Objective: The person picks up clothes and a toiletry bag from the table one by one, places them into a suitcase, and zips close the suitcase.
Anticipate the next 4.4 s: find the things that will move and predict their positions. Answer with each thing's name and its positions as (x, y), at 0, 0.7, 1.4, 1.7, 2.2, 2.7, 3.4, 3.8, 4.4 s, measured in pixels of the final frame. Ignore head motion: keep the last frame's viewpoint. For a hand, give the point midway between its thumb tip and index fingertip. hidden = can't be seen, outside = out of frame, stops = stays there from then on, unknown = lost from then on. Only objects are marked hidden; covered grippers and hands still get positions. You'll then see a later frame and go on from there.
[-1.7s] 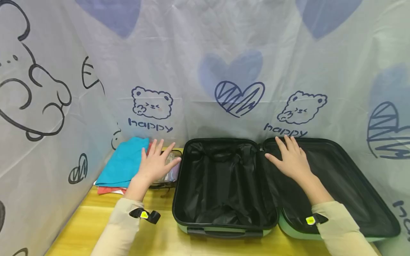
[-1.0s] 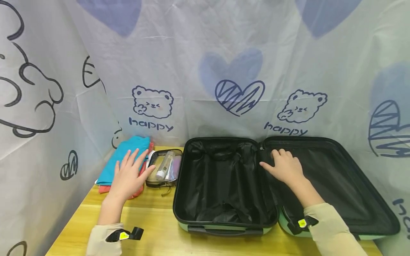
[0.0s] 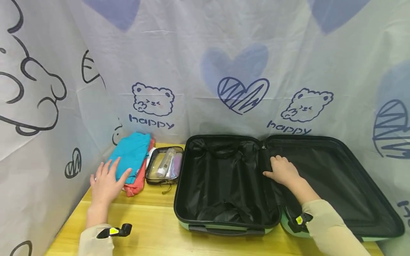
left hand: (128, 161) (126, 156) (124, 154) (123, 154) (121, 156) (119, 158) (126, 159) (126, 155) (132, 148)

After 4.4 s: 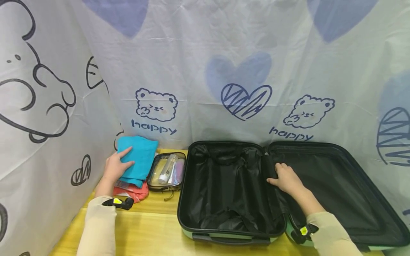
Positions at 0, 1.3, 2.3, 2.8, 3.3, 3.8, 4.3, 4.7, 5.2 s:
folded turquoise shirt: (136, 159) (152, 148) (189, 145) (203, 143) (213, 148) (217, 160) (219, 166) (213, 174) (209, 179)
left hand: (134, 152) (155, 137) (189, 133) (202, 131) (214, 137) (220, 148) (221, 156) (213, 167) (205, 166)

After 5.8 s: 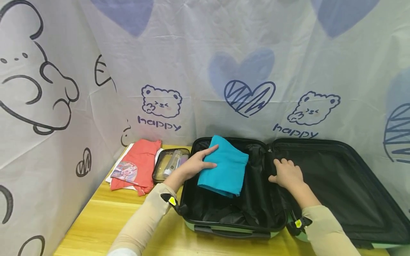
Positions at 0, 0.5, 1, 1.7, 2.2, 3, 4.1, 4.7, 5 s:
folded turquoise shirt: (224, 167) (214, 177) stops
left hand: (215, 155) (210, 168) (215, 181) (215, 182) (210, 174) (183, 164) (145, 157) (135, 155) (134, 154)

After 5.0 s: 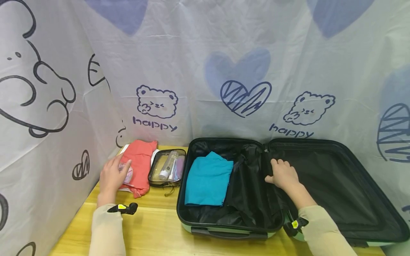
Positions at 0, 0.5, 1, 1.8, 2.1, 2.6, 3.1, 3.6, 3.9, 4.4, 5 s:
folded coral printed shirt: (134, 166) (134, 166) (134, 166) (134, 166) (135, 167) (136, 168) (136, 167) (136, 166) (135, 164) (135, 160) (133, 155)
left hand: (129, 155) (129, 158) (131, 159) (132, 160) (132, 160) (134, 159) (135, 159) (134, 156) (136, 153) (137, 147) (136, 141)

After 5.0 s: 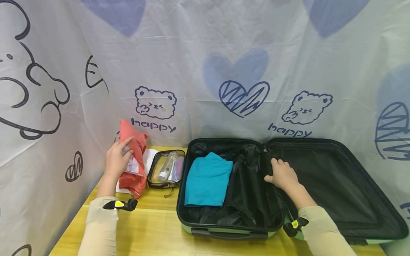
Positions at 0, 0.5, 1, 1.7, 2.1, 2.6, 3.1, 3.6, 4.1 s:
folded coral printed shirt: (132, 156) (133, 164) (134, 167) (134, 168) (135, 167) (138, 163) (143, 155) (152, 144) (168, 140)
left hand: (135, 143) (131, 150) (131, 162) (134, 165) (135, 160) (139, 151) (143, 141) (152, 132) (167, 127)

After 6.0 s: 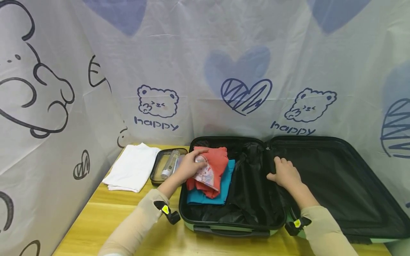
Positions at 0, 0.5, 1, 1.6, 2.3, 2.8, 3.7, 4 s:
left hand: (207, 154) (206, 165) (211, 170) (211, 178) (211, 176) (203, 166) (159, 161) (149, 164)

